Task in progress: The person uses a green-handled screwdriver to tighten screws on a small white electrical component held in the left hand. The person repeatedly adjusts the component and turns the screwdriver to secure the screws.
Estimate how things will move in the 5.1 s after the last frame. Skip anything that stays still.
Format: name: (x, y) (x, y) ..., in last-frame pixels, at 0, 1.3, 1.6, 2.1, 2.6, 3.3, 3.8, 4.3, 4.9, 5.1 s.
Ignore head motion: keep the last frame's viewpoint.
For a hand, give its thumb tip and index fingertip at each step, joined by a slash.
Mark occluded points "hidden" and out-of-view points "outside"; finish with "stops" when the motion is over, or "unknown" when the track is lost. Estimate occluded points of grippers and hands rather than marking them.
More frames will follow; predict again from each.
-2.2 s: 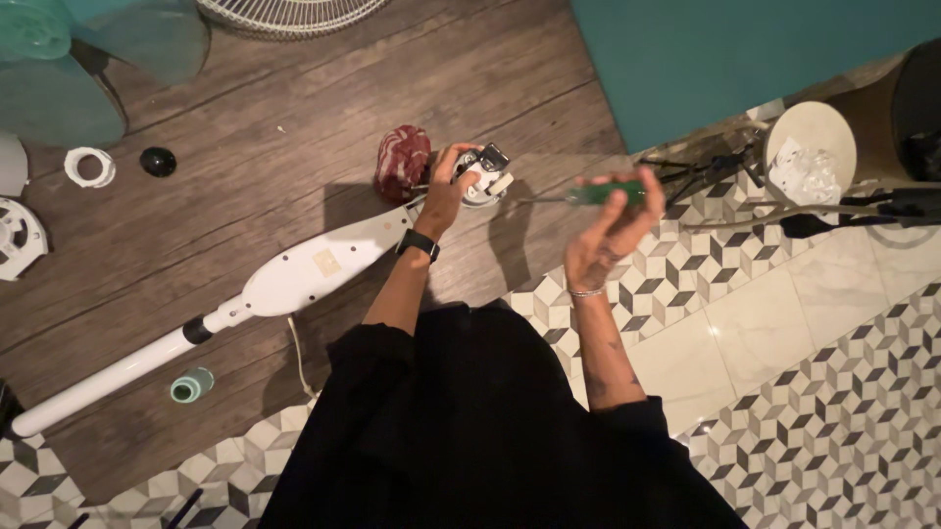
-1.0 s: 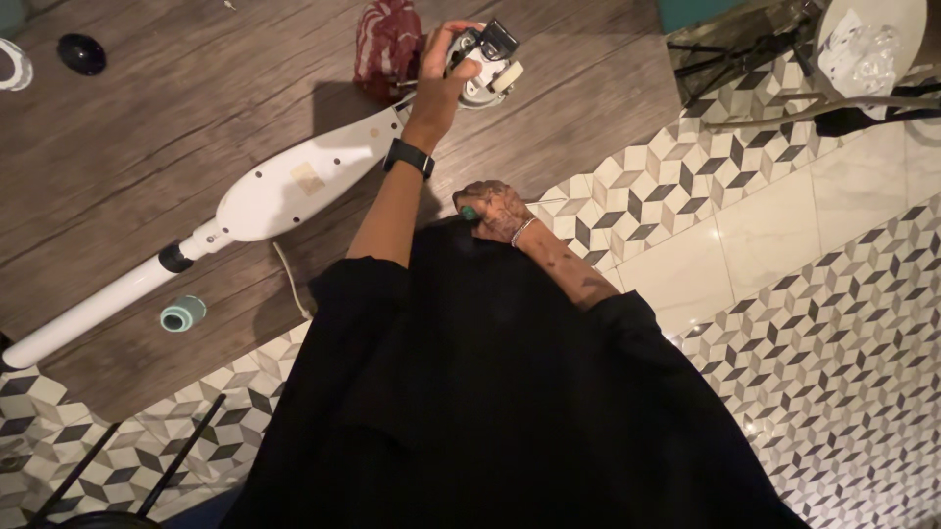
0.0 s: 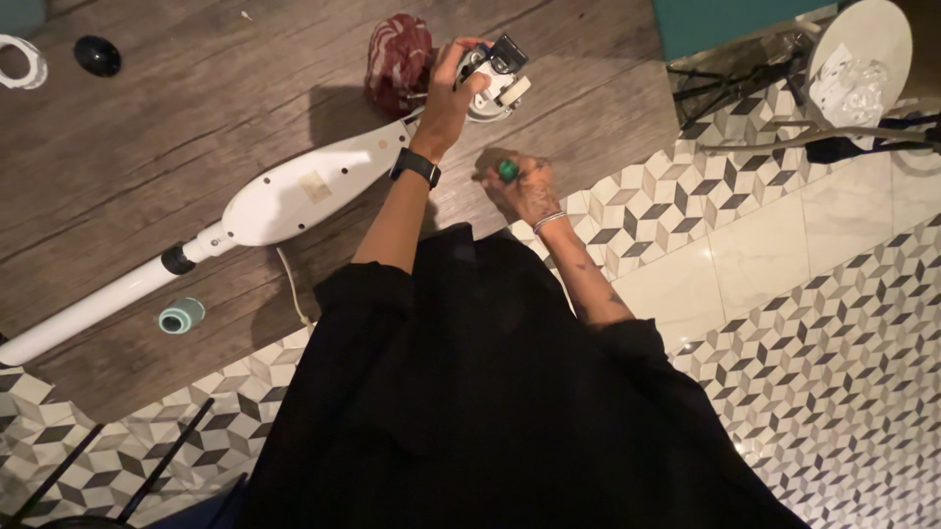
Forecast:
green-handled screwdriver: (507, 170) (539, 135) (535, 138) (542, 140) (551, 137) (547, 137) (545, 142) (517, 144) stops
left hand: (483, 81)/(486, 52) (489, 79)/(492, 46) (496, 87)/(496, 50) (500, 99)/(496, 53) (497, 94)/(489, 45) (492, 92)/(487, 46) (491, 89)/(487, 49) (503, 84)/(491, 49) stops
right hand: (485, 179)/(488, 173) (504, 126)/(506, 117) (504, 132)/(504, 120) (512, 129)/(513, 117) (513, 124)/(516, 111) (510, 125)/(512, 110) (507, 127)/(511, 112) (500, 116)/(504, 101) stops

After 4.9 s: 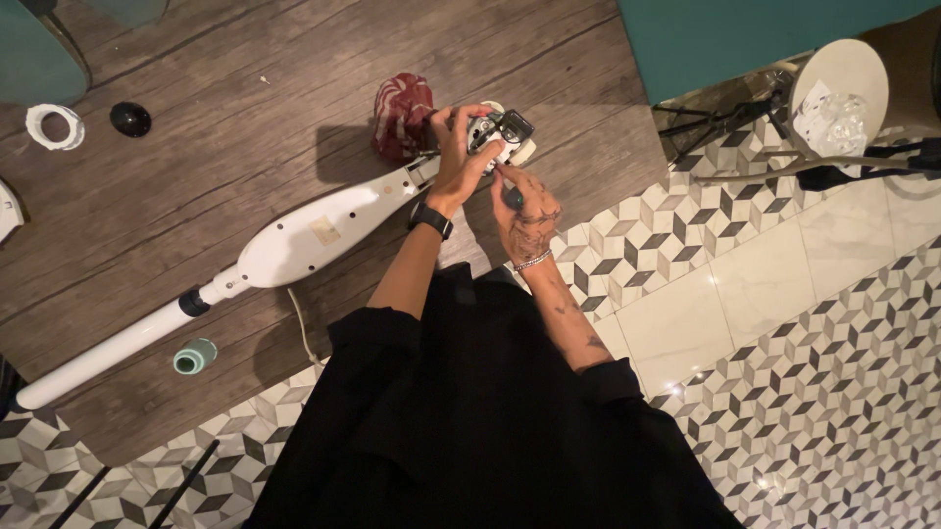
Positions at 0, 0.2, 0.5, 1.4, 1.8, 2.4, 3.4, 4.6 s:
green-handled screwdriver: (512, 197) (506, 197) (506, 200) (579, 155) (566, 162) (562, 167) (530, 154) (530, 143)
right hand: (496, 175)/(502, 167) (495, 177)/(498, 166) (490, 180)/(493, 160) (605, 154)/(628, 135) (578, 159)/(604, 142) (572, 167)/(599, 151) (525, 154)/(544, 121) (534, 150)/(546, 112)

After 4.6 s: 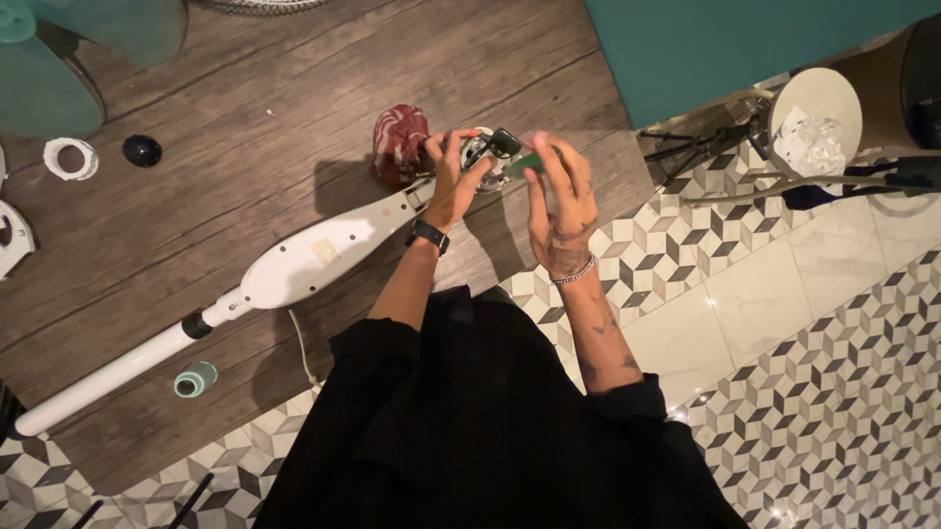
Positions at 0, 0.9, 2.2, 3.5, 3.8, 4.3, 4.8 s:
left hand: (494, 163)/(477, 135) (491, 162)/(475, 135) (493, 160)/(477, 134) (483, 149)/(468, 128) stops

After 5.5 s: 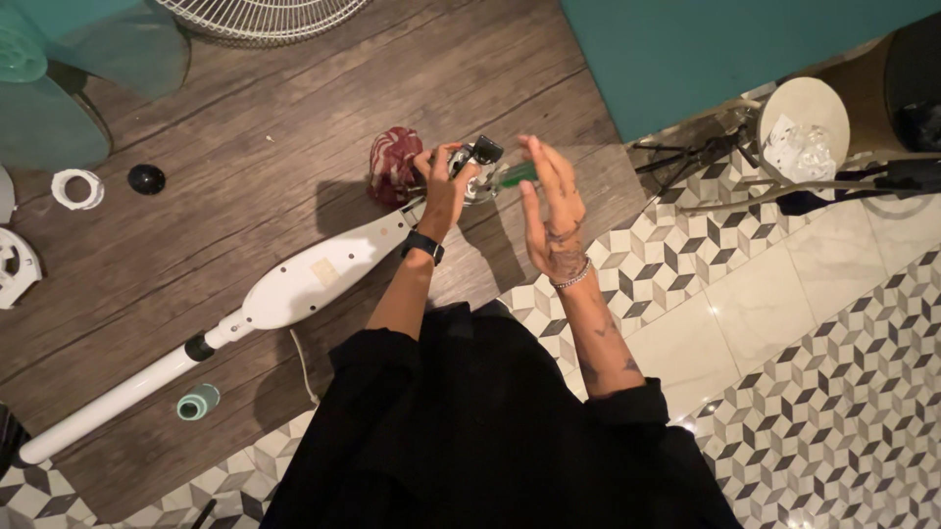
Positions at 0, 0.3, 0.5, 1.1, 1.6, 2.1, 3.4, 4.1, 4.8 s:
green-handled screwdriver: (513, 175) (526, 185) (526, 189) (515, 178) (513, 175) (521, 186) (565, 184) (555, 185) (546, 185)
white fan motor assembly: (476, 168) (481, 169) (481, 171) (478, 168) (472, 169) (474, 170) (470, 186) stops
left hand: (476, 168)/(461, 147) (478, 169)/(463, 148) (479, 168)/(463, 147) (476, 166)/(460, 147) (472, 166)/(458, 147) (472, 169)/(458, 150) (462, 198)/(461, 166) stops
right hand: (519, 187)/(531, 150) (508, 187)/(532, 157) (512, 187)/(540, 162) (516, 183)/(532, 150) (510, 182)/(526, 146) (501, 188)/(521, 147) (586, 174)/(609, 156) (573, 175)/(595, 155) (548, 177)/(578, 153)

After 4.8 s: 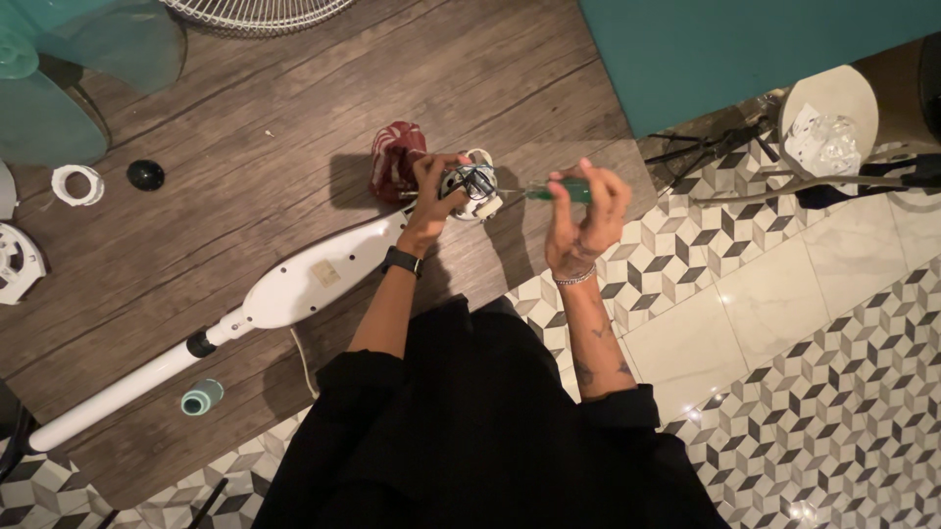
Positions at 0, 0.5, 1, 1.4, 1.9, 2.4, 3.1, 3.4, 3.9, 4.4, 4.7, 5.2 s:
green-handled screwdriver: (548, 191) (525, 181) (526, 179) (525, 181) (526, 182) (533, 188) (531, 181) (533, 186) (535, 186) (533, 187) (536, 184) (553, 183)
right hand: (550, 182)/(583, 159) (531, 199)/(536, 164) (542, 197)/(547, 161) (539, 196)/(547, 161) (535, 187)/(542, 155) (531, 190)/(561, 162) (550, 189)/(553, 156) (527, 186)/(546, 155) (547, 191)/(556, 158) (550, 192)/(554, 160) (534, 180)/(557, 155) (573, 179)/(603, 141)

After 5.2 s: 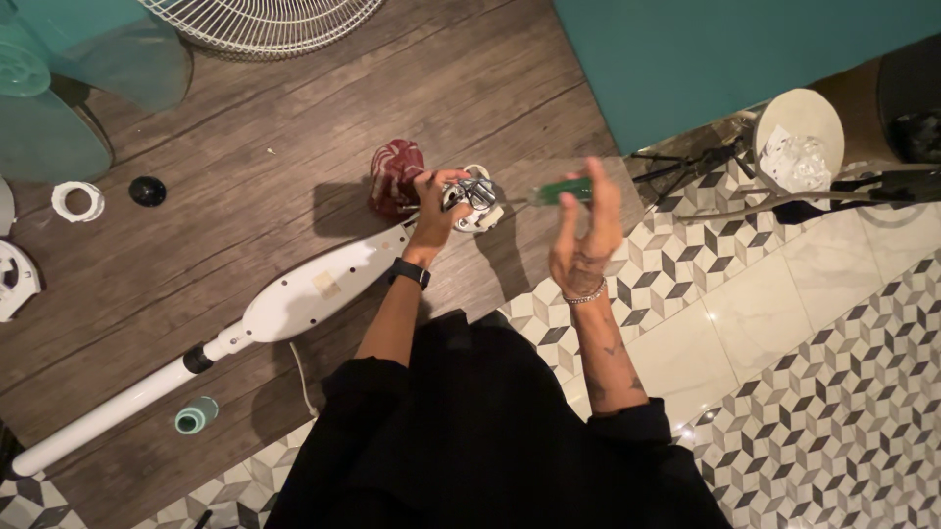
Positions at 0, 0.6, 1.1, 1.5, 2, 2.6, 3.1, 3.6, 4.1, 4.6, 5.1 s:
green-handled screwdriver: (551, 194) (530, 189) (529, 190) (529, 192) (534, 195) (523, 193) (514, 196) (513, 201) (515, 191) (519, 185) (516, 192)
white fan motor assembly: (473, 200) (489, 206) (493, 205) (493, 207) (493, 205) stops
left hand: (468, 210)/(464, 179) (494, 224)/(476, 185) (499, 225)/(481, 188) (498, 226)/(482, 189) (496, 223)/(481, 188) (496, 221)/(480, 184) (498, 216)/(481, 181) (496, 217)/(481, 181) (494, 210)/(474, 178) (496, 214)/(482, 180) (502, 214)/(485, 180)
right hand: (570, 190)/(598, 154) (537, 185)/(557, 161) (531, 191)/(546, 170) (534, 192)/(550, 172) (540, 193)/(558, 174) (533, 203)/(542, 173) (520, 204)/(530, 180) (510, 206)/(523, 177) (526, 204)/(531, 168) (531, 194)/(532, 169) (521, 193)/(528, 171)

